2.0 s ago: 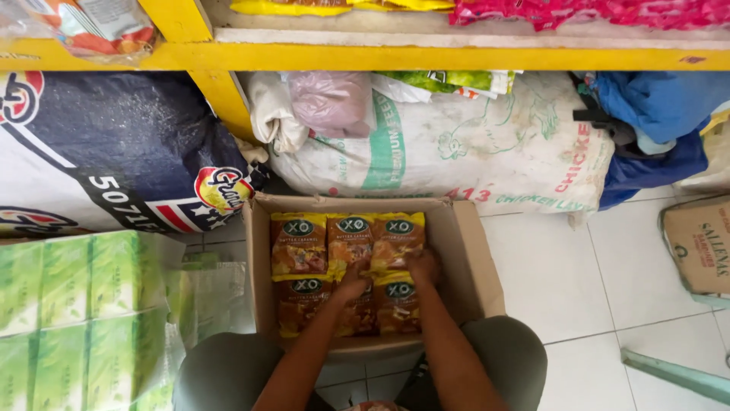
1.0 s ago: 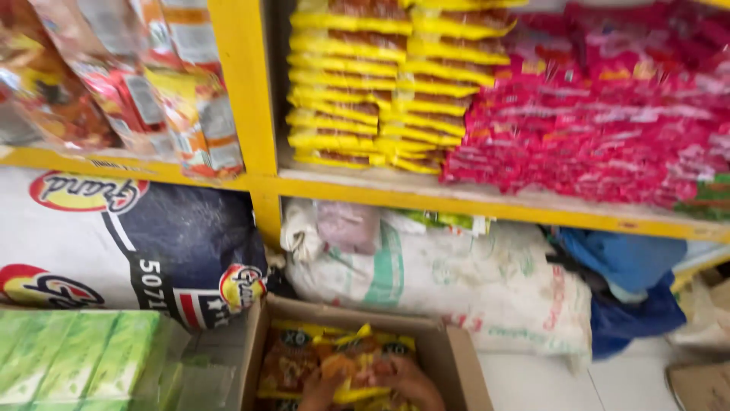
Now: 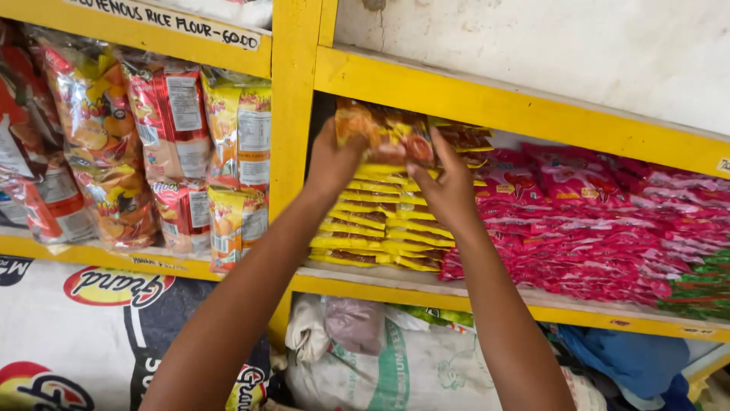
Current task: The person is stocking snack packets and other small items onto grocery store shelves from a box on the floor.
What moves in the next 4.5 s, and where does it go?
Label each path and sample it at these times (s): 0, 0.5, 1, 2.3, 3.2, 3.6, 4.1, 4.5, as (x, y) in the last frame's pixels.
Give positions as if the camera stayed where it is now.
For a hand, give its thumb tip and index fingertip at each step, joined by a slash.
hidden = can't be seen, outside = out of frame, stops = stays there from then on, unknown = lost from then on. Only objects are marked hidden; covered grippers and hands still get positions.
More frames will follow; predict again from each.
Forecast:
yellow-brown XO candy packet: (383, 132) (381, 107) (378, 102) (377, 113) stops
left hand: (361, 137)/(357, 119) (362, 86)/(344, 72) (361, 76)/(346, 69) (346, 181)/(341, 160) outside outside outside outside
right hand: (410, 169)/(433, 129) (404, 118)/(419, 94) (374, 136)/(401, 97) (399, 268)/(407, 239) outside outside outside outside

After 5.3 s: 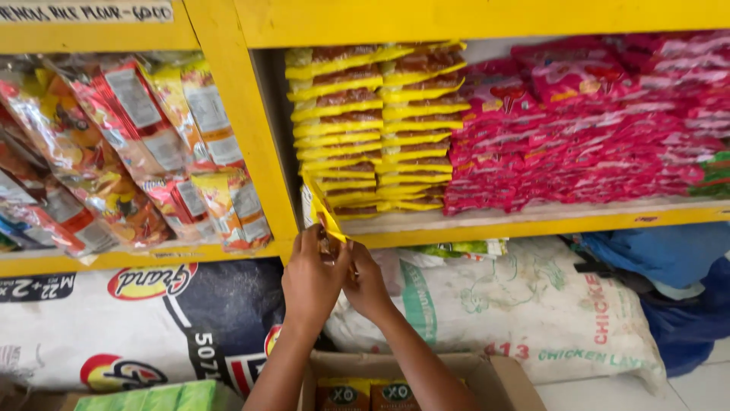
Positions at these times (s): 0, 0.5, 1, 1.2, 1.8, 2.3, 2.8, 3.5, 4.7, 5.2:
yellow-brown XO candy packet: (322, 217) (300, 172) (294, 167) (291, 158) (294, 149) (297, 161) stops
yellow-brown XO candy packet: (397, 383) (397, 383) (397, 383) (397, 383) (397, 383) (397, 383) (397, 383) (398, 399) outside (341, 344)
left hand: (348, 244)/(318, 227) (322, 207)/(299, 196) (300, 204)/(299, 189) (299, 213)/(296, 193) (308, 209)/(302, 194) (345, 255)/(341, 235) (396, 396)/(397, 392) (387, 410)/(378, 406) (380, 390)/(387, 404) (346, 353)/(330, 333)
right hand: (339, 266)/(337, 241) (317, 221)/(313, 205) (305, 216)/(311, 194) (313, 238)/(308, 218) (296, 227)/(304, 211) (335, 265)/(334, 249) (431, 391)/(426, 383) (414, 409)/(420, 401) outside (377, 387)/(374, 372)

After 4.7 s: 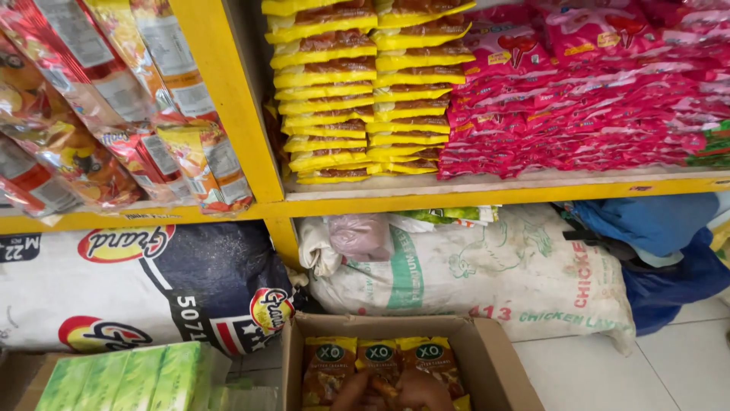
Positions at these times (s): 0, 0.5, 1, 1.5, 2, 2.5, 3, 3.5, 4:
yellow-brown XO candy packet: (382, 386) (331, 327) (295, 117) (261, 30) (256, 9) (252, 22) (255, 56) stops
left hand: (369, 361)/(376, 373) (336, 333)/(318, 312) (321, 151)/(285, 113) (265, 68)/(241, 57) (279, 89)/(263, 61) (281, 92)/(276, 57) (322, 184)/(316, 170) (385, 375)/(385, 375) outside
right hand: (393, 403)/(400, 397) (368, 366)/(364, 351) (327, 192)/(326, 173) (280, 136)/(282, 107) (276, 115)/(264, 117) (272, 135)/(266, 138) (325, 214)/(312, 212) (426, 374)/(422, 368) outside

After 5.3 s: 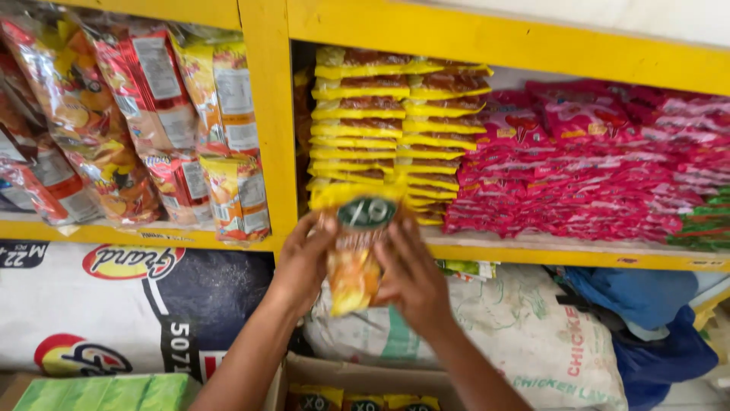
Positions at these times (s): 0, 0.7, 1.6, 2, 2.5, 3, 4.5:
yellow-brown XO candy packet: (359, 245) (375, 90) (354, 67) (332, 53) (332, 43) (353, 39) hidden
left hand: (331, 225)/(338, 216) (334, 78)/(339, 45) (360, 97)/(351, 62) (362, 101)/(348, 77) (356, 102)/(342, 60) (362, 79)/(360, 34) (384, 292)/(383, 269)
right hand: (370, 287)/(377, 243) (419, 110)/(391, 54) (378, 95)/(372, 62) (355, 63)/(337, 31) (366, 60)/(339, 30) (367, 76)/(372, 34) (442, 263)/(440, 227)

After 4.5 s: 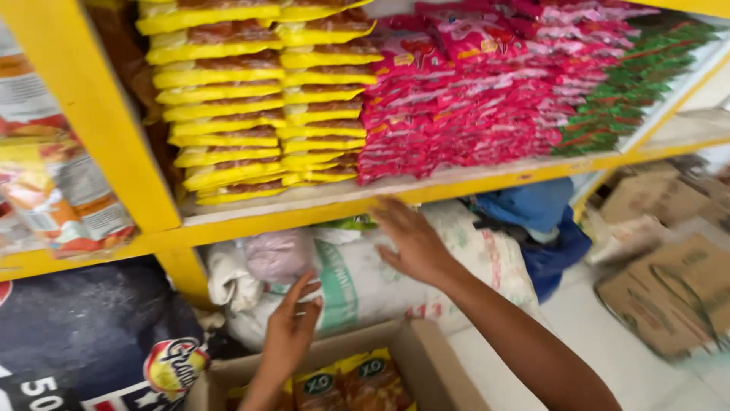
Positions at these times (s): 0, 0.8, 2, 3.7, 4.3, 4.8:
pink lollipop packet: (399, 48) (399, 48) (415, 77) (452, 75) (471, 54) (493, 50)
left hand: (321, 299)/(314, 272) (369, 122)/(372, 82) (404, 110)/(397, 88) (414, 64)/(411, 74) (409, 94)/(395, 68) (364, 118)/(358, 99)
right hand: (377, 251)/(368, 215) (395, 121)/(386, 82) (427, 117)/(417, 72) (458, 84)/(464, 53) (454, 84)/(466, 27) (411, 134)/(405, 83)

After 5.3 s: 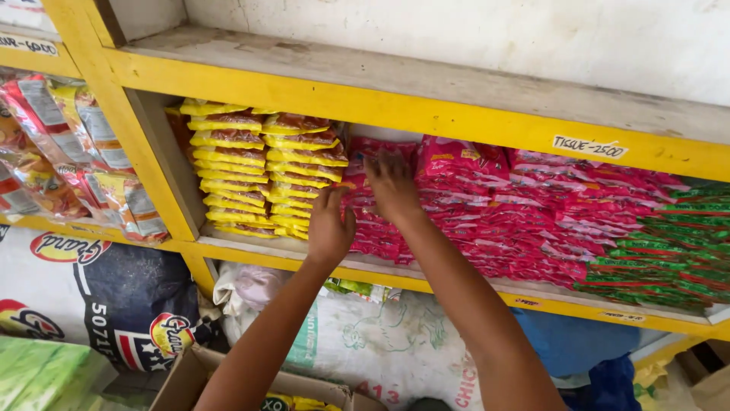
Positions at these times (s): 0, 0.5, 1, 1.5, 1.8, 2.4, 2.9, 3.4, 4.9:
pink lollipop packet: (380, 160) (380, 160) (376, 160) (379, 164) (372, 176) (413, 158) (451, 153) (445, 158) (458, 150)
left hand: (350, 209)/(349, 188) (355, 205)/(360, 176) (353, 190)/(357, 176) (358, 194)/(361, 183) (351, 203)/(344, 189) (390, 187)/(373, 160) (435, 137)/(432, 126) (437, 150)/(441, 134) (355, 225)/(359, 217)
right hand: (374, 206)/(366, 159) (372, 196)/(368, 171) (368, 215)/(365, 168) (377, 210)/(365, 167) (376, 197)/(360, 173) (423, 202)/(405, 177) (455, 171)/(456, 137) (430, 181)/(458, 133) (370, 217)/(366, 187)

